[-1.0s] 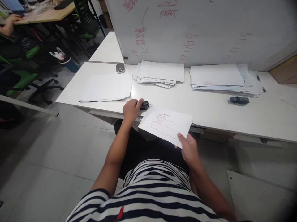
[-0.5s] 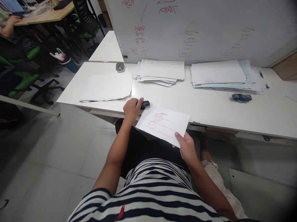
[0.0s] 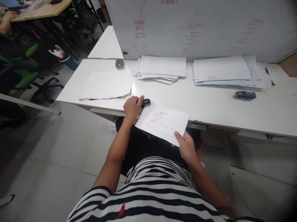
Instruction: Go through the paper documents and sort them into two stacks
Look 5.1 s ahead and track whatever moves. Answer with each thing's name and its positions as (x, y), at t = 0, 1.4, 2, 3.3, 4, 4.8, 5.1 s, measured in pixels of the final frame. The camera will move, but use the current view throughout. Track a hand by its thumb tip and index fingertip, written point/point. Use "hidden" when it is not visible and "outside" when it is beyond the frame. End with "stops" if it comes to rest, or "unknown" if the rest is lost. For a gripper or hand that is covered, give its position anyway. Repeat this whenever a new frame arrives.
document with title and two red stamps: (163, 123) (196, 114) (179, 81) (163, 66) stops
white document with one red stamp: (221, 69) (221, 69) (221, 69) (221, 69) (224, 66) (171, 108) (188, 119)
left hand: (142, 96)/(138, 105) (140, 96)/(139, 105) (139, 97)/(139, 104) (139, 97)/(138, 104) (139, 98)/(139, 104) (168, 114)/(170, 112) (169, 116)/(172, 115)
right hand: (175, 132)/(173, 128) (211, 123)/(208, 120) (196, 89)/(194, 87) (201, 77)/(212, 70) (207, 76)/(209, 72) (165, 132)/(168, 121) (195, 122)/(230, 111)

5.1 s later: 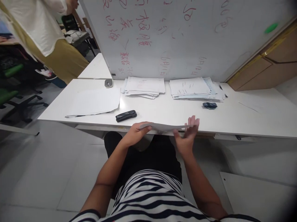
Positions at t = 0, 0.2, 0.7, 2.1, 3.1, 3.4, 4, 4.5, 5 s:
white document with one red stamp: (165, 128) (165, 121) (163, 119) (156, 130) (152, 130) stops
left hand: (151, 126)/(154, 125) (149, 121)/(152, 118) (147, 121)/(148, 122) (130, 114)/(129, 114) (130, 114)/(129, 115) (130, 115)/(129, 115) (130, 115)/(130, 116) (132, 116)/(131, 116) (131, 114)/(127, 113)
right hand: (174, 130)/(196, 118) (178, 125)/(181, 117) (173, 124)/(172, 122) (170, 130)/(169, 127) (167, 131)/(166, 129) stops

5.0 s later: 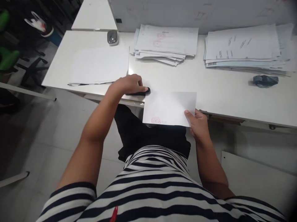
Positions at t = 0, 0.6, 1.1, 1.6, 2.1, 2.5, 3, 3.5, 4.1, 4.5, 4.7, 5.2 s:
black stapler: (138, 92) (137, 92) (138, 93) (138, 94) (139, 93) (139, 93) (140, 91) (141, 92) (138, 84) (136, 88) stops
white document with one red stamp: (169, 109) (169, 109) (191, 116) (184, 117) (178, 53) (164, 42) (166, 40) stops
document with scattered short text: (242, 44) (242, 44) (242, 44) (242, 44) (242, 44) (242, 44) (242, 44) (248, 39) (224, 41) (182, 94) (194, 96) (201, 96)
left hand: (143, 87)/(138, 85) (140, 84)/(144, 88) (143, 84)/(141, 92) (143, 84)/(141, 92) (140, 84)/(140, 91) (139, 84)/(139, 91) (138, 83)/(138, 91) (138, 82)/(139, 90) (146, 78)/(139, 69) (174, 94)/(175, 97) (172, 99)/(174, 101) (171, 91)/(167, 86)
right hand: (186, 112)/(184, 109) (186, 111)/(184, 109) (212, 121)/(211, 117) (205, 120)/(205, 116) (196, 56)/(197, 53) (189, 52)/(194, 42) (211, 59)/(228, 49) (220, 55)/(219, 52) (222, 70)/(219, 60) (178, 118)/(181, 107) (194, 115)/(221, 101) (224, 88)/(225, 83)

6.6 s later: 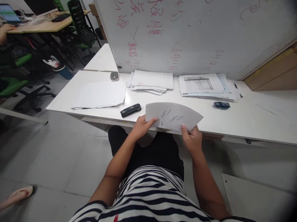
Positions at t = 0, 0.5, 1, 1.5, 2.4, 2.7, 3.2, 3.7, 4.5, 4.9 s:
document with scattered short text: (172, 117) (166, 129) (161, 125) stops
left hand: (156, 119)/(155, 115) (139, 109)/(134, 108) (137, 111)/(135, 110) (138, 113)/(135, 111) (139, 113)/(135, 111) (139, 113)/(135, 111) (139, 114)/(135, 112) (140, 114)/(135, 112) (139, 114)/(136, 112) (138, 104)/(137, 110)
right hand: (181, 127)/(184, 123) (181, 133)/(179, 130) (176, 128)/(175, 127) (176, 129)/(175, 128) (175, 129)/(173, 127) stops

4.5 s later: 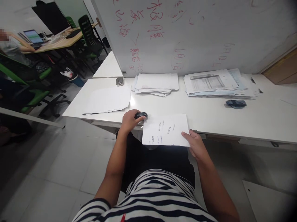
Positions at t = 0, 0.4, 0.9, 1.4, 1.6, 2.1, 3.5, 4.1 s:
document with scattered short text: (166, 130) (165, 130) (165, 130) (164, 130) (180, 125) (181, 123) (153, 82) (153, 82)
left hand: (144, 117)/(141, 115) (142, 108)/(142, 113) (151, 104)/(148, 104) (134, 103)/(136, 97) (144, 118)/(141, 111) (144, 117)/(139, 112) (142, 115)/(138, 111) (143, 114)/(138, 110)
right hand: (181, 132)/(179, 129) (182, 132)/(179, 129) (181, 132)/(178, 128) (182, 133)/(179, 130) (194, 130)/(192, 131) (197, 129)/(196, 126) (190, 90)/(198, 85) (197, 87)/(195, 88)

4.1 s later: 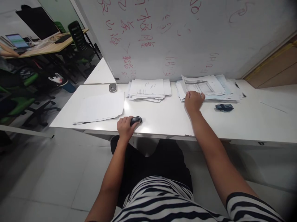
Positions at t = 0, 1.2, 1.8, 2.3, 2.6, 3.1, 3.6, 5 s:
document with printed gray table: (200, 86) (156, 140) (161, 146) (164, 125) (165, 125) (165, 126) (168, 135) (161, 135)
left hand: (137, 122)/(132, 118) (141, 140)/(146, 141) (145, 141)/(147, 146) (148, 127)/(150, 123) (149, 129)/(151, 128) (148, 130)/(150, 129) (140, 129)/(139, 124) (137, 121)/(134, 119)
right hand: (188, 93)/(186, 93) (152, 160)/(147, 158) (177, 145)/(178, 140) (175, 131)/(178, 127) (175, 130)/(177, 126) (175, 133)/(175, 130) (181, 141)/(179, 140) (173, 140)/(173, 140)

